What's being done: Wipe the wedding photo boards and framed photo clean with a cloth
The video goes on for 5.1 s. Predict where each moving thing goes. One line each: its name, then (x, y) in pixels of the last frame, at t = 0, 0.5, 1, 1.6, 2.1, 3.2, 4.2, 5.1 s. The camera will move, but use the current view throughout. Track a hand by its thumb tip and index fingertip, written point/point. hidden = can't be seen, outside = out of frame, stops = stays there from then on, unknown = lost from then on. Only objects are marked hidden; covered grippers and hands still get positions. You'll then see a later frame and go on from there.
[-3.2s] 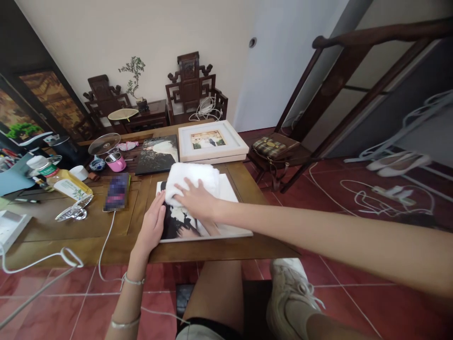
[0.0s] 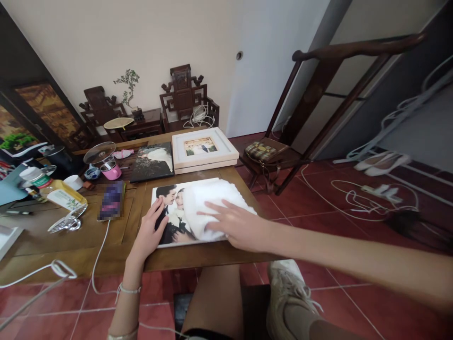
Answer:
white fluffy cloth: (214, 206) (219, 197) (212, 198) (207, 236) (196, 182) (183, 188) (182, 183) (229, 222)
left hand: (168, 217)/(168, 200) (167, 216)/(167, 200) (166, 216)/(168, 200) (166, 217)/(167, 200) (166, 216)/(167, 201) (156, 211)/(159, 195) (167, 218)/(169, 202) (168, 218)/(170, 202)
right hand: (231, 230)/(205, 231) (230, 225)/(203, 217) (223, 220)/(199, 219) (225, 274)/(194, 266) (195, 201)/(183, 198) (184, 212)/(167, 207) (174, 201)/(164, 196) (248, 249)/(235, 258)

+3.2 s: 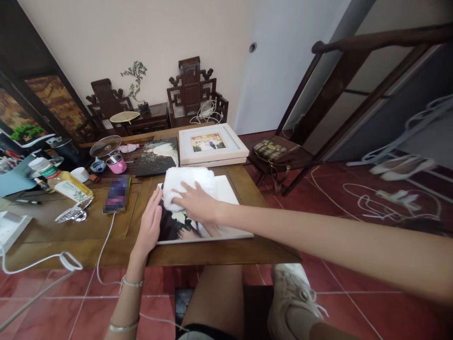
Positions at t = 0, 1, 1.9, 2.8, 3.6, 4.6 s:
white fluffy cloth: (189, 184) (188, 179) (236, 220) (226, 206) (210, 192) (203, 205)
left hand: (161, 206)/(164, 190) (172, 213)/(174, 197) stops
right hand: (189, 208)/(172, 202) (179, 196)/(169, 191) (256, 249)/(240, 257) (232, 235)/(208, 227) (210, 214)/(193, 209) (204, 235)/(185, 228)

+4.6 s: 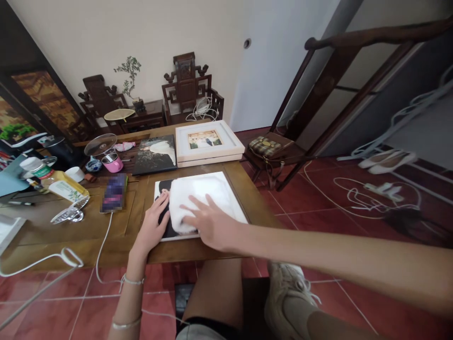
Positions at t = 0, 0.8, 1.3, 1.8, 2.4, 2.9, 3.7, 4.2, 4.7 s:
white fluffy cloth: (201, 202) (192, 182) (201, 207) (176, 179) (228, 189) (215, 198) (206, 207) (222, 178) (201, 207)
left hand: (171, 211)/(173, 194) (163, 209)/(164, 190) (168, 210)/(170, 195) (170, 212)/(173, 200) (169, 212)/(173, 197) (169, 212)/(174, 197) (166, 209)/(167, 192) (169, 211)/(172, 196) (135, 196)/(147, 185)
right hand: (203, 232)/(183, 225) (190, 208)/(174, 201) (207, 233)/(191, 235) (174, 194)/(160, 194) (239, 213)/(215, 209) (230, 220)/(206, 219) (225, 229)/(203, 235) (230, 200)/(209, 196) (191, 249)/(179, 229)

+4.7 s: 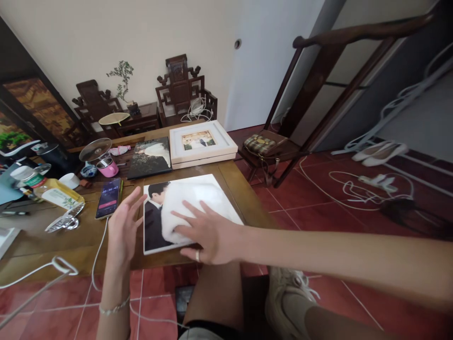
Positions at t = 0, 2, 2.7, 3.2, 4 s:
white fluffy cloth: (195, 209) hidden (241, 148) (211, 187) (207, 180)
white wedding photo board with a yellow stand on its back: (190, 212) (191, 222) (181, 214) (180, 213) (184, 208)
left hand: (127, 202)/(139, 190) (142, 227)/(147, 220) (147, 211)/(152, 206) (152, 205)/(152, 204) (161, 215)/(161, 201)

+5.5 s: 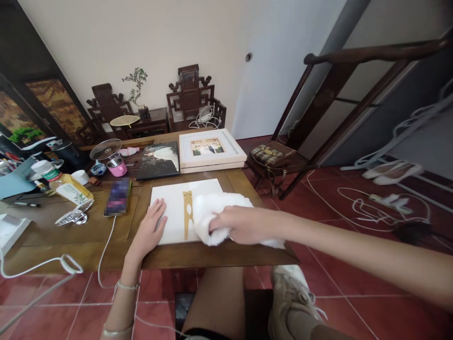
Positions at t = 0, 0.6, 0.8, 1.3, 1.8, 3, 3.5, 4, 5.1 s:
white fluffy cloth: (225, 215) (206, 218) (205, 227) (192, 191) (194, 209) (176, 184) (206, 182) (229, 228) (224, 222)
right hand: (236, 230)/(210, 240) (210, 253)/(184, 247) (212, 259)/(186, 259) (190, 215)/(173, 212) (190, 232)/(173, 232) (166, 197)/(160, 201) (202, 191)/(190, 196) (254, 254)/(224, 268) (249, 245)/(220, 262)

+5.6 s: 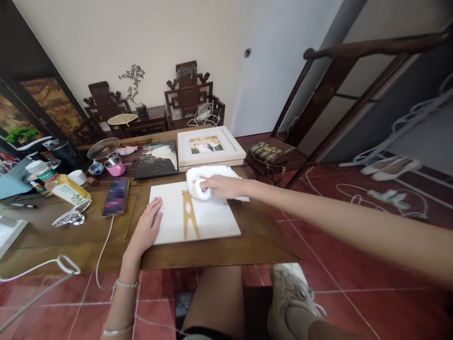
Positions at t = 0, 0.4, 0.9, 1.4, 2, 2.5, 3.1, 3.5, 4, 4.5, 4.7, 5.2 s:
white fluffy cloth: (211, 180) (211, 180) (211, 180) (210, 229) (198, 210) (194, 197) (197, 233) (189, 189) (192, 224) (192, 186) (177, 193) (191, 200)
left hand: (162, 213)/(165, 201) (163, 213)/(166, 201) (162, 213)/(165, 201) (163, 213)/(165, 201) (162, 213)/(165, 200) (161, 213)/(165, 201) (160, 213)/(165, 201) (161, 212)/(164, 201) (160, 212)/(165, 200) (161, 211)/(165, 200) (154, 209)/(155, 193) (162, 212)/(164, 202)

